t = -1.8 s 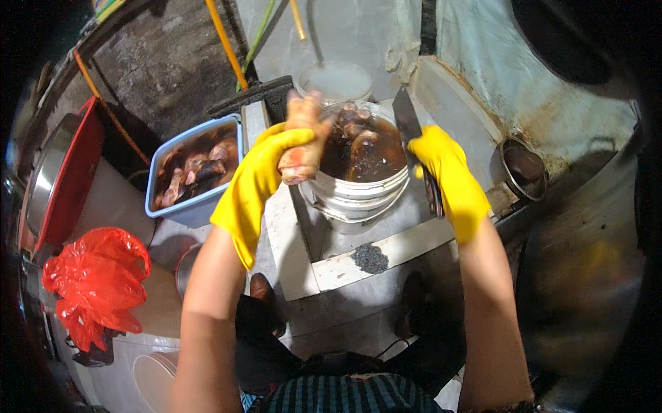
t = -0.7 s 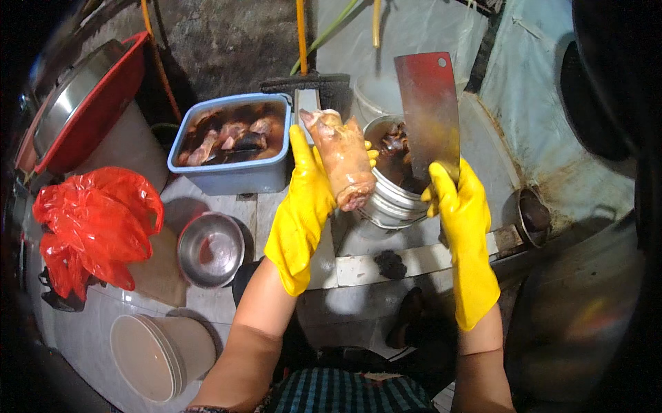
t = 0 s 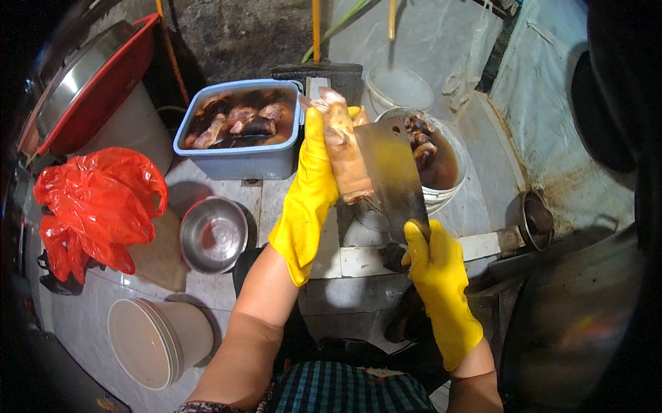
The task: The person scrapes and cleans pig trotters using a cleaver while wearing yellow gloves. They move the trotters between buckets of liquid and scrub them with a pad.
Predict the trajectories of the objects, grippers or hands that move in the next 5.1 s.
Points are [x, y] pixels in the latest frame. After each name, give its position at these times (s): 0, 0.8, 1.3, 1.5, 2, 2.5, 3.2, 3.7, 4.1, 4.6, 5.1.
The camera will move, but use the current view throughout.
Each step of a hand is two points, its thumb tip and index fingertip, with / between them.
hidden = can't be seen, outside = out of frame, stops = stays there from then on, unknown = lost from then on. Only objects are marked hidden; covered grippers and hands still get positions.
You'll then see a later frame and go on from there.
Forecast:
pale pig trotter: [342, 148] [339, 152] [359, 163] [338, 153] [358, 161] [370, 171] [423, 161] [452, 212] [416, 166] [402, 163] [405, 163]
steel cleaver: [393, 181] [388, 168] [387, 127] [384, 177] [397, 119] [399, 108] [463, 175] [496, 162] [496, 141] [418, 158] [411, 134]
left hand: [311, 111]/[346, 106] [310, 116]/[341, 130] [336, 117]/[367, 128] [314, 106]/[349, 116] [386, 193]/[383, 134] [391, 205]/[388, 146] [437, 205]/[439, 134] [448, 222]/[451, 222] [401, 196]/[394, 162] [378, 181]/[383, 156] [384, 186]/[389, 161]
right hand: [408, 232]/[411, 234] [392, 211]/[394, 215] [397, 179]/[393, 182] [386, 220]/[385, 219] [406, 178]/[405, 178] [411, 165]/[410, 166] [429, 208]/[427, 194] [472, 176]/[468, 168] [483, 179]/[478, 181] [434, 201]/[439, 202] [424, 169]/[428, 166]

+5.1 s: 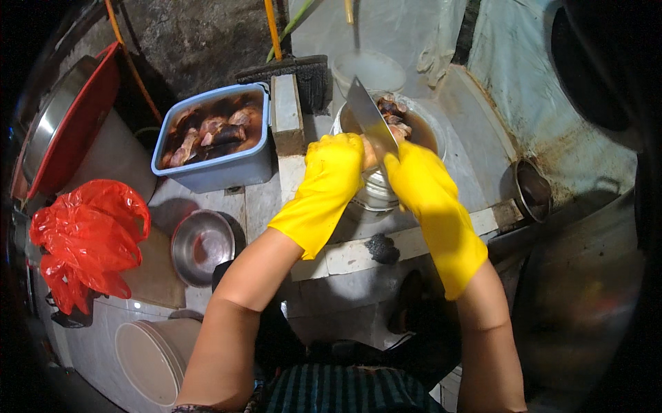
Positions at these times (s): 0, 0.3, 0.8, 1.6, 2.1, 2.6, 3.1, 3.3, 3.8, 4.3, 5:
pale pig trotter: [370, 150] [368, 155] [330, 119] [170, 376] hidden hidden hidden hidden hidden hidden hidden
steel cleaver: [371, 119] [359, 106] [456, 166] [461, 206] [469, 217] [455, 220] [440, 202] [433, 195] hidden hidden [485, 199]
left hand: [351, 178]/[352, 151] [352, 178]/[351, 153] [327, 158]/[310, 148] [175, 368]/[178, 373] [119, 292]/[104, 279] [308, 206]/[307, 167] [297, 208]/[295, 180] [287, 217]/[289, 185] [273, 209]/[269, 196] [287, 207]/[291, 184] [283, 238]/[292, 208]
right hand: [389, 154]/[395, 149] [375, 139]/[380, 139] [461, 196]/[467, 204] [474, 213]/[474, 203] [461, 230]/[466, 228] [444, 241]/[453, 231] [448, 164]/[458, 149] [447, 191]/[458, 185] [418, 187]/[423, 183] [404, 189]/[407, 184] [458, 229]/[470, 229]

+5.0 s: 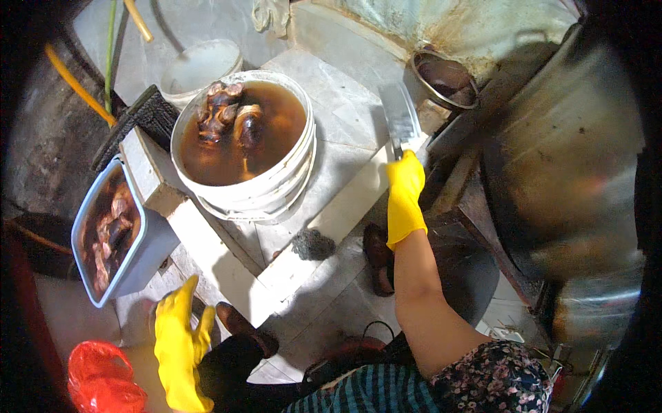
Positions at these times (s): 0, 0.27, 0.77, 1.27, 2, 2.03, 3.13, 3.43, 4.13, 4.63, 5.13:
steel cleaver: [399, 119] [397, 155] [383, 153] stops
charred brown pig trotter: [248, 126] [248, 126] [248, 126] [241, 124] [244, 130] [243, 128] [223, 141] [198, 163] [182, 181] [189, 172] [186, 191]
steel wool scrubbing pad: [312, 245] [312, 245] [312, 245] [312, 245] [312, 245] [312, 245] [312, 245] [311, 245] [258, 132] [246, 106] [189, 144]
left hand: [207, 314]/[192, 281] [210, 301]/[195, 268] [211, 291]/[198, 260] [217, 295]/[202, 264] [220, 290]/[207, 260] [219, 290]/[206, 260] [206, 173]/[202, 128] [192, 215]/[171, 185] [209, 227]/[171, 190] [205, 207]/[181, 184] [206, 198]/[180, 179]
right hand: [388, 165]/[402, 158] [392, 187]/[400, 180] [398, 139]/[413, 122] [242, 126]/[244, 97] [272, 156]/[263, 148] [267, 151]/[261, 144] [256, 130]/[241, 101] [316, 239]/[303, 219] [283, 150]/[264, 108] [257, 120]/[251, 84] [180, 150]/[187, 115]

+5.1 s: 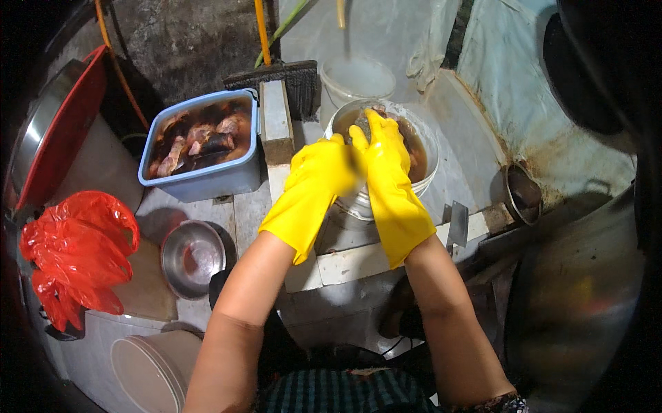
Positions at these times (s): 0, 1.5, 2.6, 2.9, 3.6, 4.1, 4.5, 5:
charred brown pig trotter: [350, 157] [357, 144] [342, 154] [343, 156] [359, 153] [355, 159] [358, 158] [360, 154]
steel wool scrubbing pad: [361, 130] [396, 151] [354, 136] [351, 141] [380, 110] [398, 137] [368, 115] [390, 121]
left hand: [350, 172]/[336, 146] [349, 182]/[331, 153] [352, 180]/[346, 163] [356, 179]/[352, 163] [358, 183]/[348, 161] [357, 169]/[364, 161] [366, 176]/[366, 152] [363, 174]/[366, 162]
right hand: [350, 129]/[366, 111] [387, 154]/[396, 142] [350, 142]/[357, 119] [349, 146]/[356, 124] [378, 114]/[392, 105] [385, 142]/[397, 128] [364, 122]/[374, 107] [384, 125]/[400, 117]

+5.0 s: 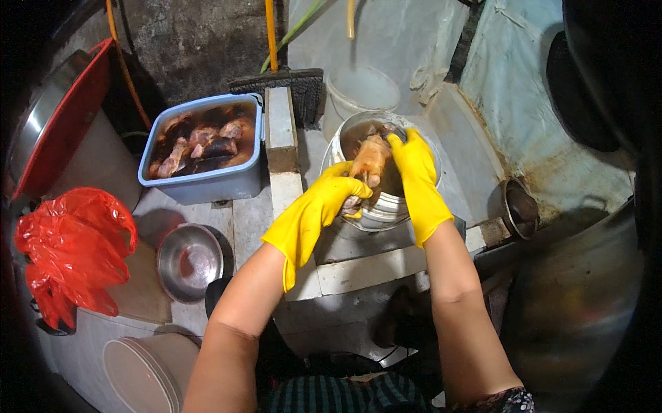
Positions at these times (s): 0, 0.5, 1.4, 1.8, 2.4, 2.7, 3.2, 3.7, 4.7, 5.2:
charred brown pig trotter: [366, 168] [361, 173] [358, 177] [358, 173] [346, 179] [352, 172] [361, 161] [356, 162] [366, 159] [363, 160]
steel wool scrubbing pad: [396, 135] [403, 152] [368, 131] [377, 123] [371, 137] [360, 138] [373, 128] [369, 134] [385, 134] [376, 133]
left hand: [369, 188]/[372, 176] [363, 172]/[367, 162] [369, 184]/[370, 164] [365, 185]/[369, 168] [344, 173]/[347, 159] [352, 189]/[334, 133] [350, 182]/[343, 157] [349, 186]/[338, 159] [369, 186]/[345, 162] [368, 184]/[347, 156]
right hand: [390, 139]/[405, 132] [387, 154]/[397, 140] [366, 137]/[377, 126] [378, 129]/[392, 123] [368, 139]/[383, 120] [355, 145]/[368, 127] [367, 130]/[379, 121] [364, 138]/[379, 125] [374, 138]/[389, 127] [366, 138]/[382, 124]

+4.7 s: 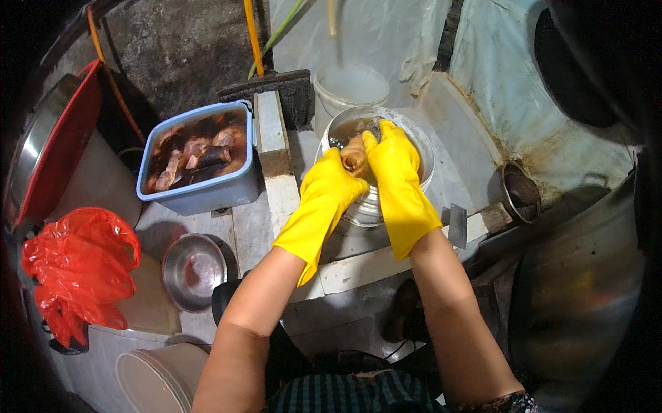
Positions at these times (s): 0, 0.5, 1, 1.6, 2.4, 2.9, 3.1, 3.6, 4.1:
charred brown pig trotter: [355, 156] [352, 157] [353, 164] [340, 172] [334, 179] [349, 162] [341, 162] [339, 168] [348, 162]
steel wool scrubbing pad: [372, 129] [363, 129] [382, 164] [354, 139] [347, 154] [374, 172] [385, 135] [357, 123] [370, 118]
left hand: [360, 182]/[335, 160] [359, 180]/[336, 155] [359, 183]/[346, 163] [359, 186]/[351, 158] [354, 180]/[353, 166] [341, 162]/[344, 161] [343, 162]/[346, 159] [333, 152]/[344, 153] [333, 153]/[338, 156]
right hand: [361, 133]/[376, 122] [353, 134]/[368, 120] [381, 160]/[389, 152] [351, 143]/[365, 126] [343, 153]/[353, 134] [375, 174]/[380, 165] [373, 141]/[385, 128] [347, 131]/[360, 118] [357, 124]/[372, 115]

